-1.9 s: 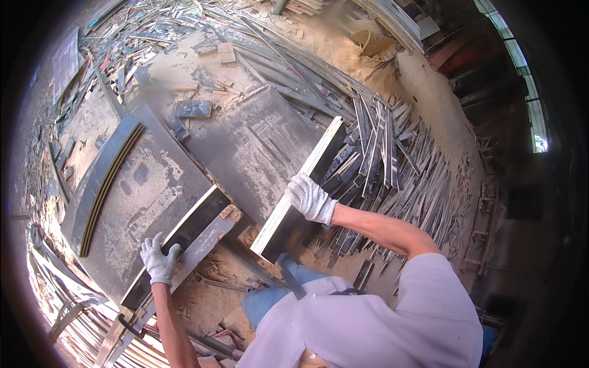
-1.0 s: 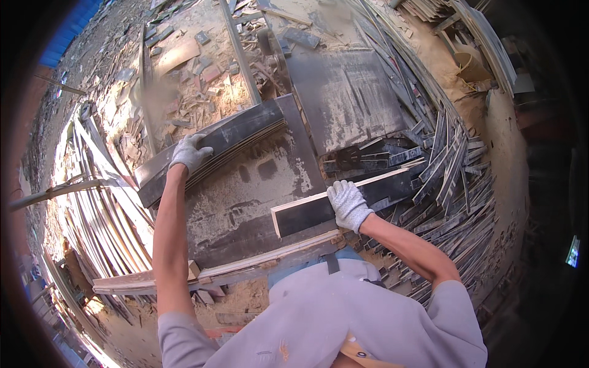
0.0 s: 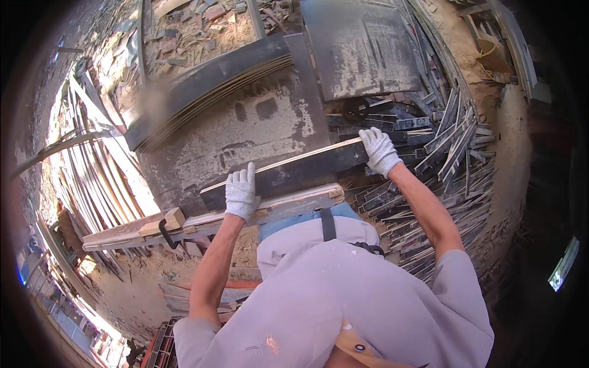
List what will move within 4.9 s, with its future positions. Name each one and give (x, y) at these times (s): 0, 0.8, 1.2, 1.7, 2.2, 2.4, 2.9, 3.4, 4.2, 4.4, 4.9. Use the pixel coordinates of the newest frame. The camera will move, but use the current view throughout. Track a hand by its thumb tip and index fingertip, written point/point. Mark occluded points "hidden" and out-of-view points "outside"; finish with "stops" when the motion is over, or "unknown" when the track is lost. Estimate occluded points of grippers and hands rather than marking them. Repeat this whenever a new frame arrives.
thick black plywood strip bundle: (299, 170) (258, 191) (271, 192) (273, 190) (280, 188) (279, 181) (275, 177) (269, 179) (311, 270) (309, 259) (284, 258)
sliding saw table with wooden fence: (235, 133) (235, 133) (235, 133) (236, 136) (243, 138) (241, 135) (256, 159) (281, 193) (347, 342) stops
left hand: (257, 197)/(250, 164) (258, 198)/(250, 176) (258, 202)/(252, 183) (273, 196)/(262, 178) (270, 186)/(260, 174) (271, 183)/(260, 171) (267, 178)/(255, 167) (270, 174)/(257, 163) (300, 269)/(294, 258) (298, 257)/(295, 248) (278, 262)/(281, 266)
right hand: (370, 156)/(361, 131) (334, 173)/(326, 149) (343, 173)/(351, 162) (338, 180)/(342, 178) (315, 200)/(324, 177) (299, 194)/(292, 177) (292, 182)/(288, 164) (295, 181)/(290, 164) (349, 252)/(359, 237) (352, 236)/(361, 219) (347, 242)/(350, 231)

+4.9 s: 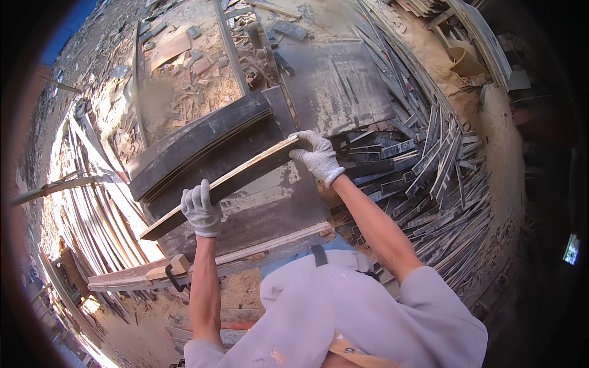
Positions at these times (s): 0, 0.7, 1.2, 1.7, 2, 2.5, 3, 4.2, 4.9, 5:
thin black plywood strip: (225, 184) (325, 206) (339, 201) (334, 196) (335, 190) (333, 188) (334, 188) (297, 200) (292, 206) (287, 204)
short black plywood pieces: hidden hidden hidden hidden hidden hidden hidden (343, 179) (369, 207) (366, 200)
sliding saw table with wooden fence: (235, 189) (235, 189) (260, 208) (266, 228) (264, 236) (259, 234) (262, 236) (260, 235) (255, 217) (252, 208)
left hand: (210, 196)/(206, 180) (326, 220)/(321, 189) (301, 249)/(282, 214) (297, 236)/(286, 210) (292, 232)/(286, 207) (287, 227)/(283, 202) (295, 232)/(278, 203) (286, 229)/(279, 200) (278, 214)/(269, 208) (274, 214)/(266, 210)
right hand: (289, 155)/(290, 138) (386, 188)/(374, 168) (400, 175)/(393, 164) (401, 171)/(394, 157) (398, 174)/(393, 151) (397, 184)/(397, 163) (382, 189)/(381, 167) (360, 193)/(359, 171) (378, 220)/(374, 221) (373, 210)/(370, 208)

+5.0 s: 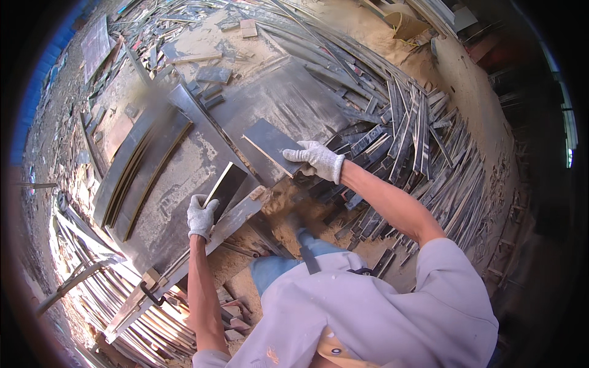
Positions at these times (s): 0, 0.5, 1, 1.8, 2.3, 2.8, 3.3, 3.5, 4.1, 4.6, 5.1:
thin black plywood strip: (224, 189) (237, 126) (307, 209) hidden hidden hidden hidden hidden hidden hidden hidden
short black plywood pieces: (276, 147) (267, 112) (332, 138) hidden hidden hidden hidden hidden hidden hidden hidden
sliding saw table with wooden fence: (175, 189) (175, 189) (179, 179) (184, 166) (170, 168) (170, 168) (170, 168) hidden hidden hidden hidden
left hand: (213, 201)/(207, 200) (233, 149)/(250, 141) (331, 148)/(324, 146) (220, 207)/(214, 199) (234, 309)/(237, 306) (302, 322)/(303, 322) (169, 349)/(170, 346) (156, 367)/(158, 364) outside/(130, 367) outside outside
right hand: (286, 153)/(286, 155) (280, 139)/(290, 128) (329, 152)/(329, 155) (420, 173)/(415, 171) (209, 214)/(210, 213) (174, 295)/(175, 292) outside outside outside (113, 357)/(115, 354) (102, 360)/(104, 360)

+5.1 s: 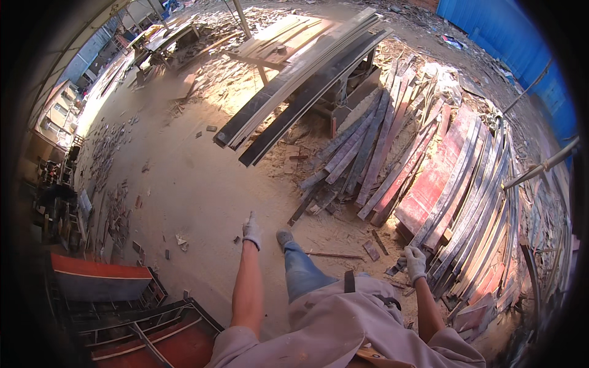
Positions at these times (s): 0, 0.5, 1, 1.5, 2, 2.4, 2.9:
long black plywood strip bundle: (311, 95) (322, 94) (335, 110) (393, 242) (404, 306) (446, 317) (483, 334)
left hand: (256, 210)/(256, 215) (262, 162)/(270, 164) (281, 203)/(291, 205) (350, 205)/(359, 222) (424, 212)/(425, 224) (483, 242)/(481, 245) (530, 276)/(529, 276)
right hand: (408, 250)/(405, 251) (371, 279)/(369, 282) (295, 181)/(293, 184) (346, 321)/(355, 313) outside outside unknown

